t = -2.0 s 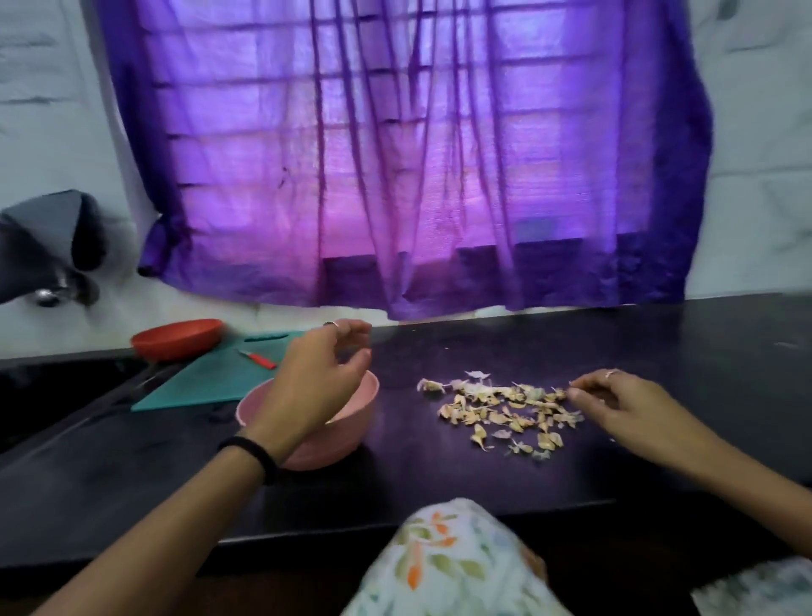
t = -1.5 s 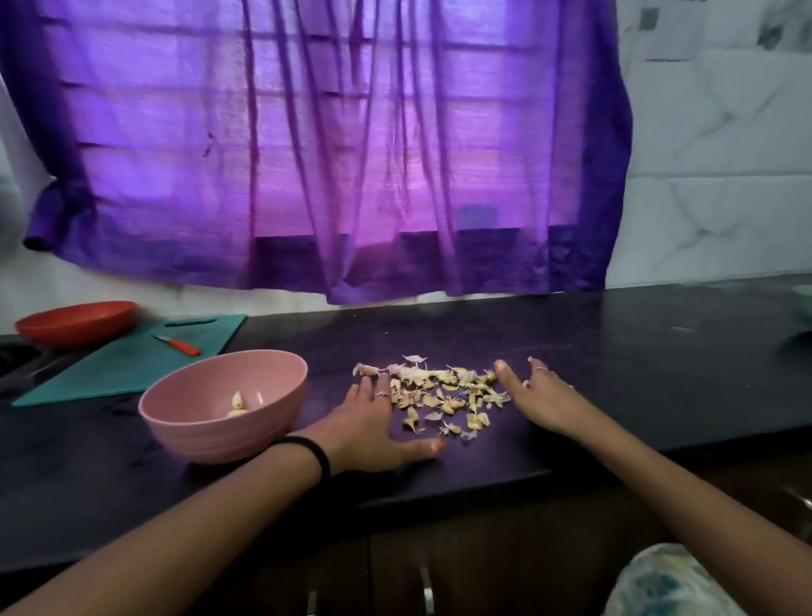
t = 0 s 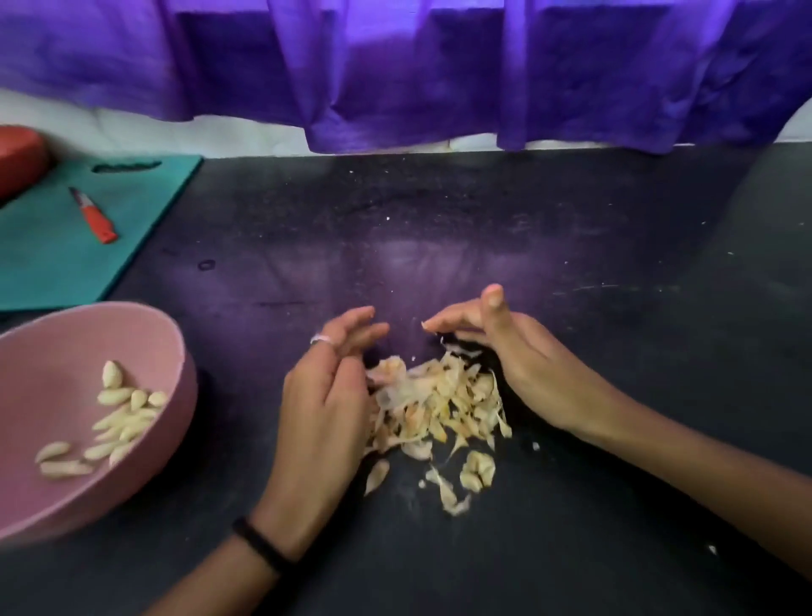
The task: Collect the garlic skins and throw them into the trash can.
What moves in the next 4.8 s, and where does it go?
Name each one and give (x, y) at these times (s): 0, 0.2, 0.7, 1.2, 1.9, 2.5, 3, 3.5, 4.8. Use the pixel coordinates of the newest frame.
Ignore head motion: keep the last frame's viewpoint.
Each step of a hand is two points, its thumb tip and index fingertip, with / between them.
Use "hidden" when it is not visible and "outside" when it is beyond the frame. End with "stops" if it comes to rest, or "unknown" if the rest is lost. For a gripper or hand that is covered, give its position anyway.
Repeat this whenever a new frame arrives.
pile of garlic skins: (434, 406) (436, 423) (437, 435) (419, 384) outside outside outside stops
left hand: (351, 368)/(386, 310) (365, 394)/(412, 354) (403, 367)/(444, 386) (395, 357)/(435, 351) outside outside outside outside outside
right hand: (490, 291)/(418, 326) (470, 344)/(404, 362) (459, 322)/(406, 361) (416, 344)/(407, 353) outside outside outside outside (595, 460)/(641, 413)

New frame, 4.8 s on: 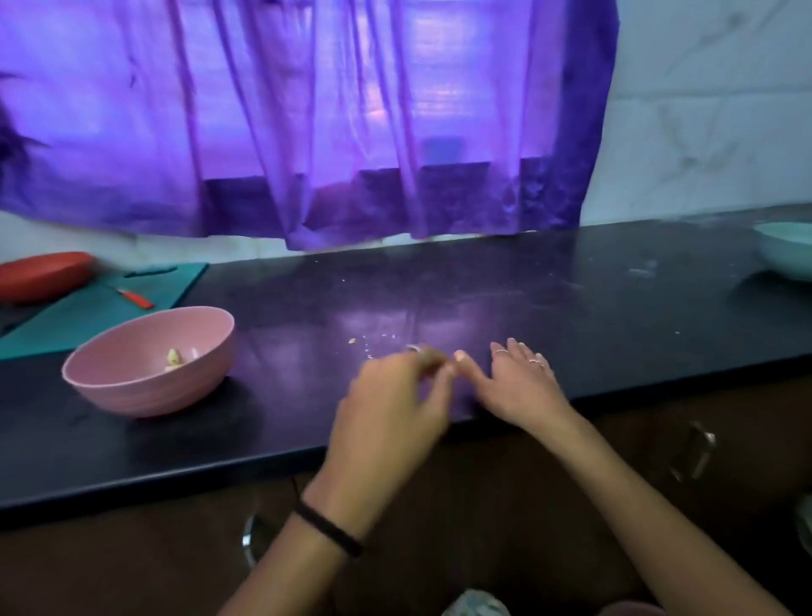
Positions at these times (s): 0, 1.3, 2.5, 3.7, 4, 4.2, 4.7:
left hand: (455, 370)/(455, 363) (300, 355)/(308, 329) (425, 321)/(440, 328) (634, 592)/outside (629, 612)/outside (631, 595)/outside (688, 581)/outside
right hand: (459, 349)/(493, 341) (335, 386)/(323, 344) (462, 357)/(455, 350) outside outside outside (734, 610)/outside

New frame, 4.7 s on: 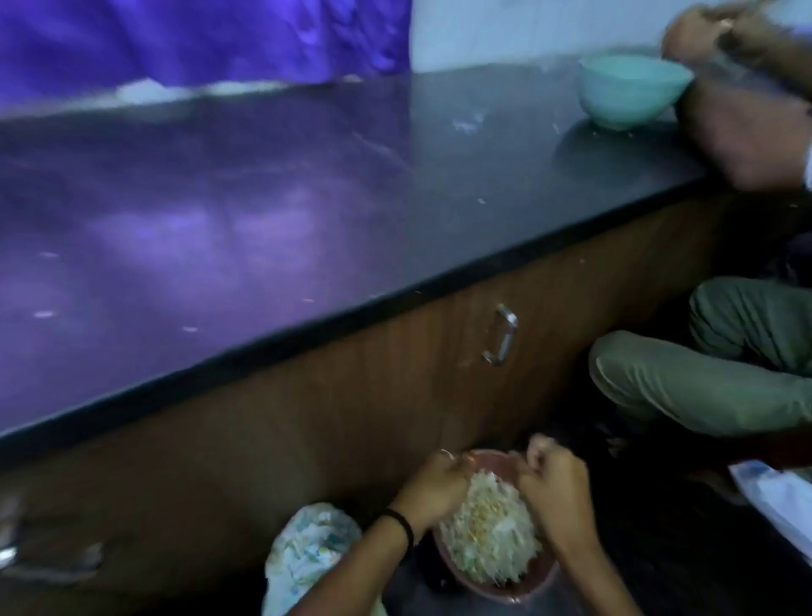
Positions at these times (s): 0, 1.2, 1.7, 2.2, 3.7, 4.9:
left hand: (482, 457)/(481, 488) outside outside outside outside (235, 390)/(276, 353)
right hand: (521, 464)/(535, 478) outside (13, 315)/(72, 251) outside outside (405, 438)/(393, 395)

